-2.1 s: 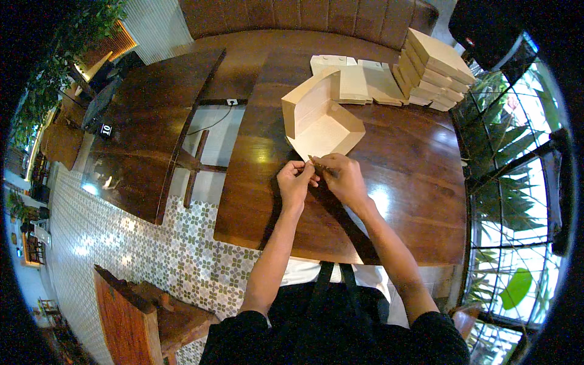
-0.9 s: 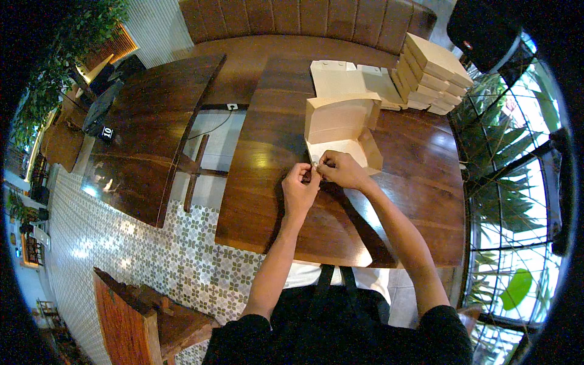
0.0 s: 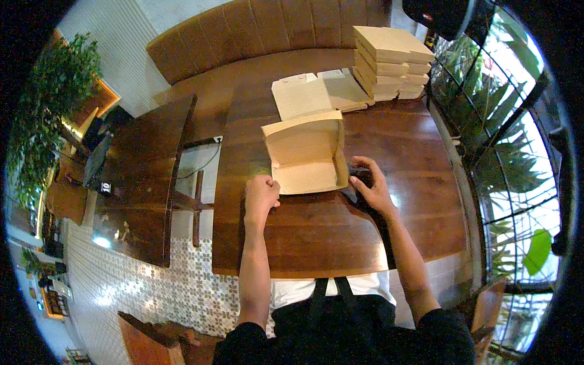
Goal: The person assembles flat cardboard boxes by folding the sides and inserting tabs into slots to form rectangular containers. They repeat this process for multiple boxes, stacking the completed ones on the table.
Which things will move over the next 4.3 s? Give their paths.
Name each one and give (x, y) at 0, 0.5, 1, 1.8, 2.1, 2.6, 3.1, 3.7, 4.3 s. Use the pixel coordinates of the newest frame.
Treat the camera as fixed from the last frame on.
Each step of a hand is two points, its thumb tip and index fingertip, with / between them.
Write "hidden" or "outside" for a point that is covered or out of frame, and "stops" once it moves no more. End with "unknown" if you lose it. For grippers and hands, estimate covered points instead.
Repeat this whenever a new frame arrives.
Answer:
folded brown cardboard box: (307, 155) (303, 151) (296, 150) (296, 151) (295, 151) (299, 158) (303, 160) stops
left hand: (274, 182)/(271, 193) (337, 193)/(330, 183) (326, 179)/(320, 176) (335, 183)/(329, 180) (335, 183)/(328, 178) (331, 178)/(323, 178) (330, 180)/(326, 178) (331, 178)/(327, 176) (333, 176)/(328, 176)
right hand: (353, 180)/(356, 162) (340, 175)/(342, 173) (339, 178)/(339, 174) (338, 175)/(336, 175) (338, 173)/(335, 175) (339, 176)/(336, 178) (340, 174)/(340, 174) stops

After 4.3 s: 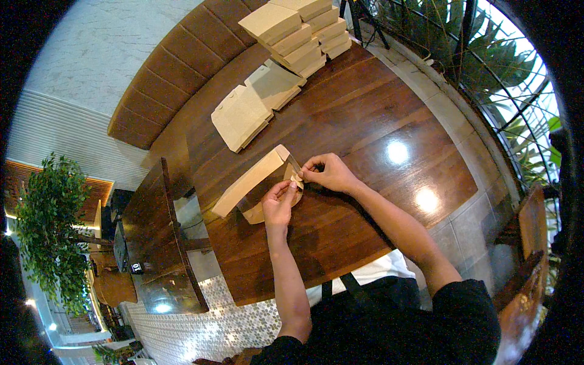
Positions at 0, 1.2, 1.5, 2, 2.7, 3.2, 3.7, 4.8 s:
folded brown cardboard box: (260, 182) (258, 185) (258, 186) (256, 185) (286, 195) (282, 168) (295, 177) (287, 180)
left hand: (294, 182)/(293, 181) (296, 182)/(290, 183) (297, 181)/(293, 183) (298, 181)/(297, 179) (297, 186)/(293, 182) (239, 208)/(241, 202) (267, 198)/(263, 189) (246, 200)/(249, 186)
right hand: (303, 174)/(306, 174) (301, 178)/(301, 178) (300, 178)/(301, 177) (303, 178)/(303, 176) (311, 172)/(311, 164) (320, 156)/(322, 142) (324, 157)/(319, 149) (314, 153)/(306, 143)

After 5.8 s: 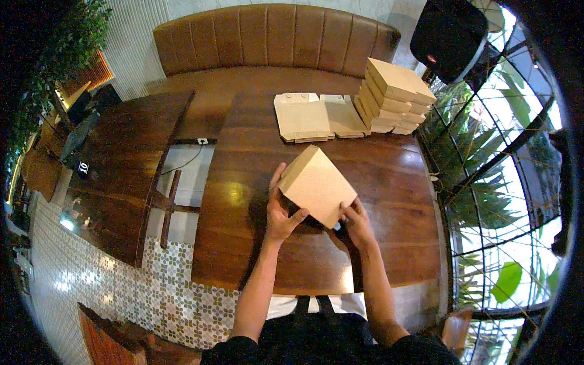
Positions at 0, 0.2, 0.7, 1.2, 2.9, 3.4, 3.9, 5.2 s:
folded brown cardboard box: (318, 186) (316, 186) (335, 203) (335, 189) (341, 187) (337, 183) (331, 180) (320, 178)
left hand: (311, 209)/(285, 167) (319, 216)/(292, 176) (329, 233)/(313, 217) (339, 230)/(342, 205) (336, 219)/(311, 183) (334, 217)/(311, 185) (323, 206)/(301, 188) (325, 208)/(319, 194)
right hand: (342, 205)/(341, 197) (331, 210)/(334, 194) (340, 226)/(359, 193) (342, 221)/(349, 204) (347, 214)/(360, 192) (340, 211)/(359, 190) (338, 214)/(341, 195) (333, 209)/(334, 198)

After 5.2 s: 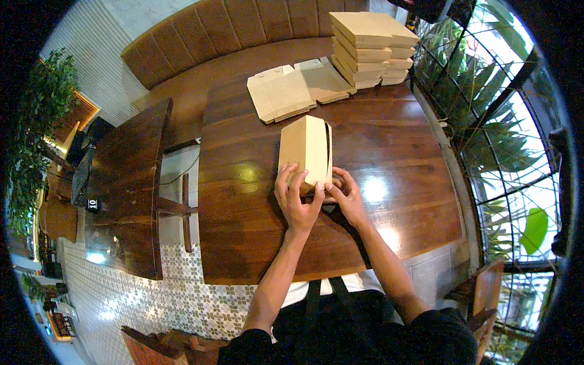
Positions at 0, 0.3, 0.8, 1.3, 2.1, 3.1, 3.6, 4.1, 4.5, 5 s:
folded brown cardboard box: (307, 153) (310, 154) (314, 156) (319, 162) (314, 176) (303, 183) (307, 171) (303, 168) (305, 170) (408, 96)
left hand: (318, 185)/(306, 172) (318, 185)/(304, 172) (320, 188)/(316, 175) (302, 196)/(288, 178) (313, 183)/(314, 165) (301, 193)/(280, 147) (296, 191)/(287, 167) (289, 175)/(280, 153) (273, 173)/(268, 161) (302, 160)/(311, 152)
right hand: (328, 183)/(329, 170) (330, 181)/(330, 169) (330, 182)/(331, 167) (325, 201)/(342, 167) (316, 216)/(326, 174) (323, 210)/(333, 169) (347, 196)/(332, 186) (307, 175)/(317, 149) (333, 168)/(348, 147) (422, 119)/(423, 117)

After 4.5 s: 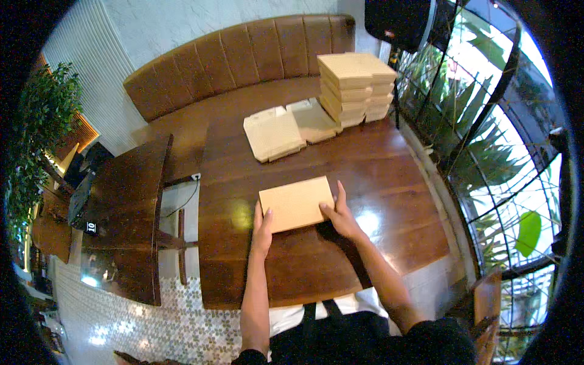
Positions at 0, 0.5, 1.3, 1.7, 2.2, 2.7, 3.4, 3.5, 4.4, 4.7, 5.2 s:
folded brown cardboard box: (297, 204) (385, 131) (375, 59) stops
left hand: (268, 208)/(263, 197) (294, 195)/(302, 188) (296, 193)/(305, 191) (296, 196)/(305, 191) (295, 197)/(304, 192) (288, 158)/(283, 156) (267, 155)/(265, 152) (265, 152)/(264, 150) (266, 159)/(263, 154) stops
right hand: (323, 202)/(335, 182) (401, 150)/(403, 147) (388, 69)/(390, 72) (392, 77)/(396, 77) (328, 194)/(330, 178) (320, 195)/(322, 179) stops

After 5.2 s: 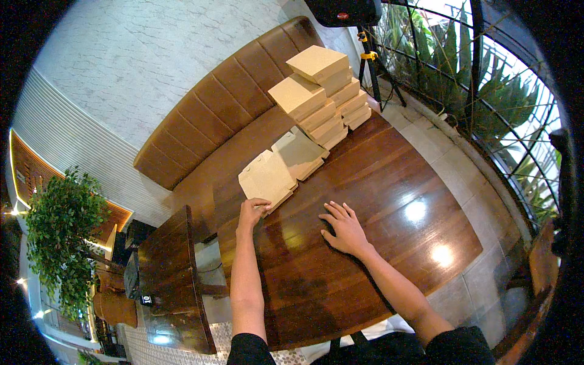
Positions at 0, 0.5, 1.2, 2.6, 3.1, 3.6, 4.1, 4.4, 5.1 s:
flat cardboard box blank: (282, 168) (282, 168) (282, 164) (282, 166) (282, 166) (282, 166) (282, 166) (282, 162) (284, 156)
left hand: (270, 208)/(269, 203) (271, 209)/(268, 202) (263, 201)/(264, 198) (268, 205)/(266, 198) (275, 208)/(271, 198) (270, 201)/(267, 198) (266, 203)/(265, 201) (264, 195)/(261, 193) (242, 181)/(246, 168)

